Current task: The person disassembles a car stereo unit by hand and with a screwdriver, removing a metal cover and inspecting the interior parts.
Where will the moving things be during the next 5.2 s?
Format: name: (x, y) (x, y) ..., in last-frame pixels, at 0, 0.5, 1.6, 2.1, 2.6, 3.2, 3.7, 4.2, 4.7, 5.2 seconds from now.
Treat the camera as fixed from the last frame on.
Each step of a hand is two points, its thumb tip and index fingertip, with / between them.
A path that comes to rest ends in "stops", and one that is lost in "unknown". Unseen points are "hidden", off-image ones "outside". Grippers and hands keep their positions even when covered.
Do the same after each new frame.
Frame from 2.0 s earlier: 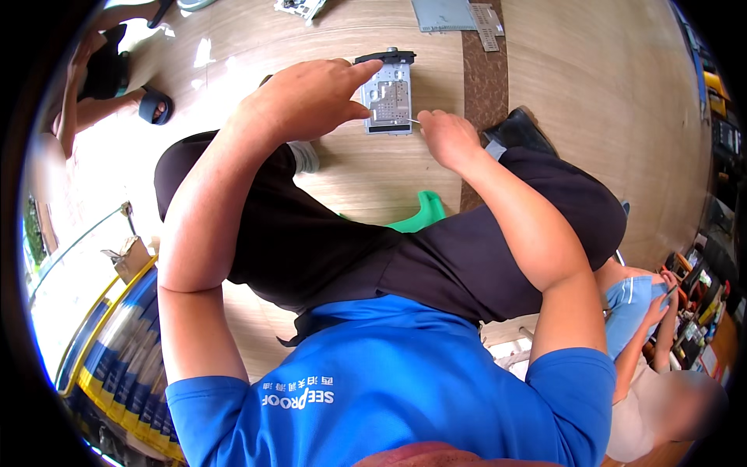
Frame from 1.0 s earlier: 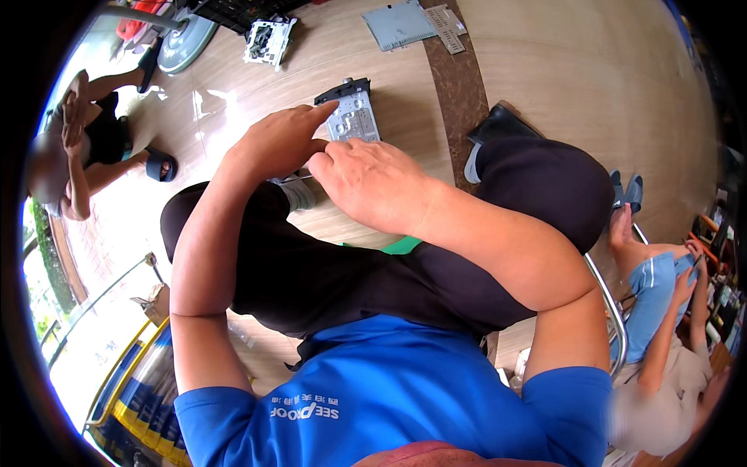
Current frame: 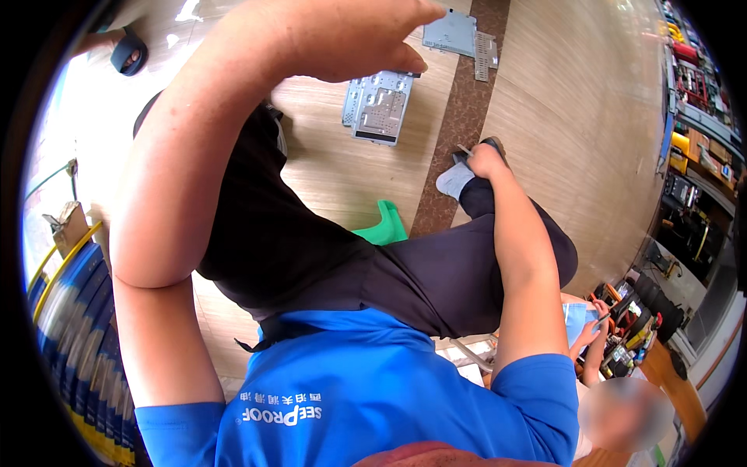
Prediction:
green-handled screwdriver: (468, 152) (458, 68) hidden (451, 50) (454, 53) (457, 55) (457, 46) (451, 43) stops
left hand: (420, 68)/(413, 25) (373, 57)/(391, 22) (359, 76)/(382, 46) (369, 77)/(384, 53) (387, 81)/(397, 59) (379, 86)/(390, 63) (389, 96)/(403, 70) (374, 90)/(384, 65) (382, 90)/(393, 65) (382, 89)/(392, 63)
right hand: (462, 161)/(465, 159) (453, 78)/(454, 79) (441, 46)/(441, 48) (445, 47)/(447, 44) (451, 54)/(453, 55) (450, 53)/(452, 57) (449, 46)/(451, 48) (441, 43)/(444, 45) stops

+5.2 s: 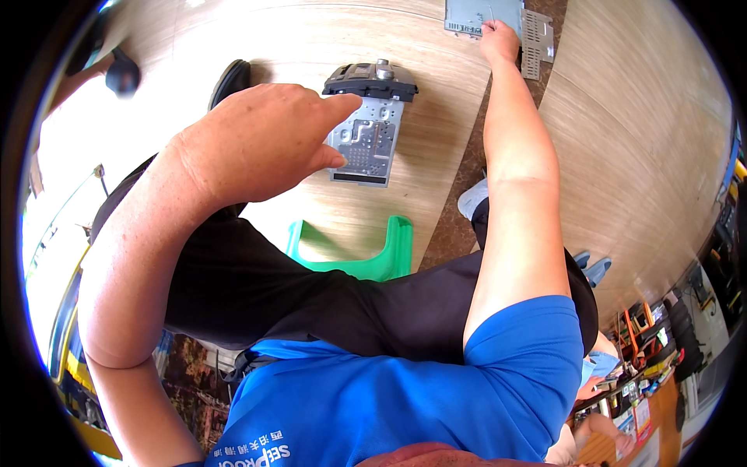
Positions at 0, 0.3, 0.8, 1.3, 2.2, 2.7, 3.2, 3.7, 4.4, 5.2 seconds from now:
green-handled screwdriver: (491, 27) (483, 24) (485, 19) outside (519, 22) hidden (573, 226) (556, 111) (437, 115) (405, 129)
right hand: (482, 25)/(485, 24) (474, 24)/(479, 25) (472, 20)/(475, 22) outside outside unknown

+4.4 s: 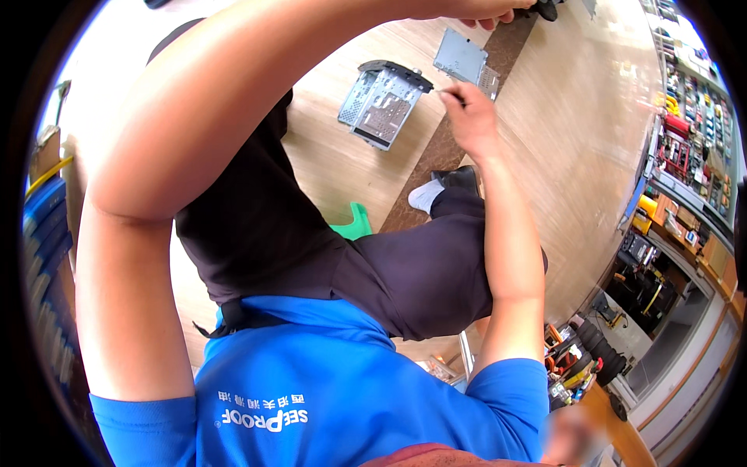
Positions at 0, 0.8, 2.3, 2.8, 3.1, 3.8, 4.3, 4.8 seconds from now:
green-handled screwdriver: (459, 99) (406, 117) (416, 114) (419, 115) (425, 118) (414, 125) stops
left hand: outside/(513, 10) (532, 27)/(506, 25) (505, 44)/(485, 34) (469, 41)/(460, 28) (425, 70)/(415, 51) (426, 69)/(417, 51) stops
right hand: (442, 96)/(446, 96) (401, 121)/(405, 120) (400, 122)/(416, 122) (422, 122)/(423, 117) (430, 124)/(429, 117) (418, 130)/(420, 127) (417, 121)/(419, 122) (415, 120)/(417, 122)

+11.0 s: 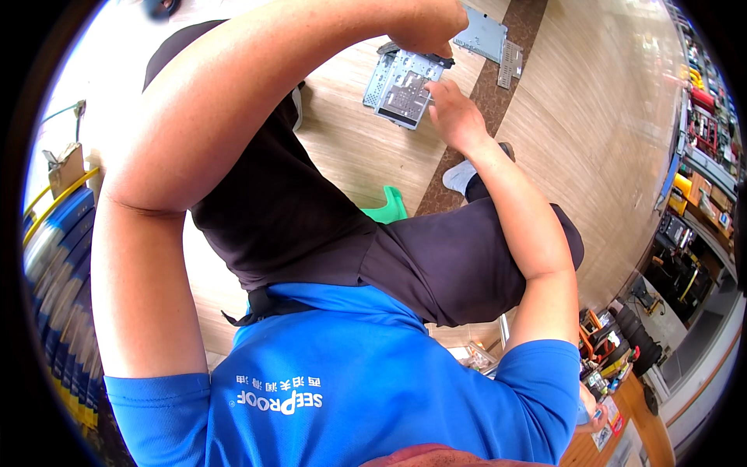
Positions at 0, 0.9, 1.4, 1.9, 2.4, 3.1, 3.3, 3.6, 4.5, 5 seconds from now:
left hand: (448, 59)/(425, 38) (451, 59)/(426, 39) (438, 56)/(441, 32) (436, 56)/(435, 35) (434, 54)/(425, 38) (436, 58)/(425, 42) (434, 58)/(423, 42) (430, 59)/(423, 41) (331, 83)/(340, 65) (360, 135)/(346, 114)
right hand: (434, 106)/(432, 88) (435, 104)/(431, 82) (435, 104)/(431, 83) (434, 105)/(430, 81) (436, 101)/(430, 85) (430, 102)/(428, 91) (429, 103)/(428, 93) (429, 100)/(428, 91) (620, 125)/(617, 116) (634, 156)/(623, 153)

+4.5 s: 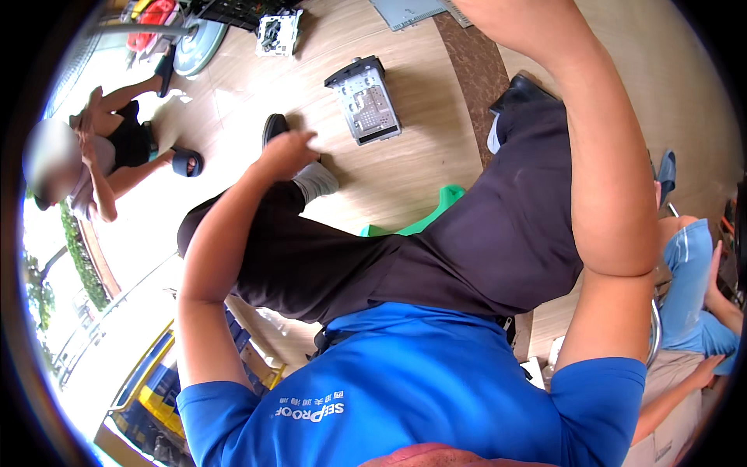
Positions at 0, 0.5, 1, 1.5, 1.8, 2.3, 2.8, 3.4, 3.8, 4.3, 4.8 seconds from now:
car stereo unit: (364, 102) (364, 102) (364, 102) (366, 100) (365, 100) (360, 88) (363, 92) (369, 90) (393, 89) (373, 93) (373, 93)
left hand: (317, 148)/(318, 129) (393, 161)/(376, 150) (395, 140)/(390, 135) (380, 126)/(389, 126) (366, 119)/(375, 119) (350, 109)/(355, 106) (362, 72)/(360, 81) (406, 66)/(387, 77) (398, 81)/(385, 79) (278, 43)/(271, 19) outside

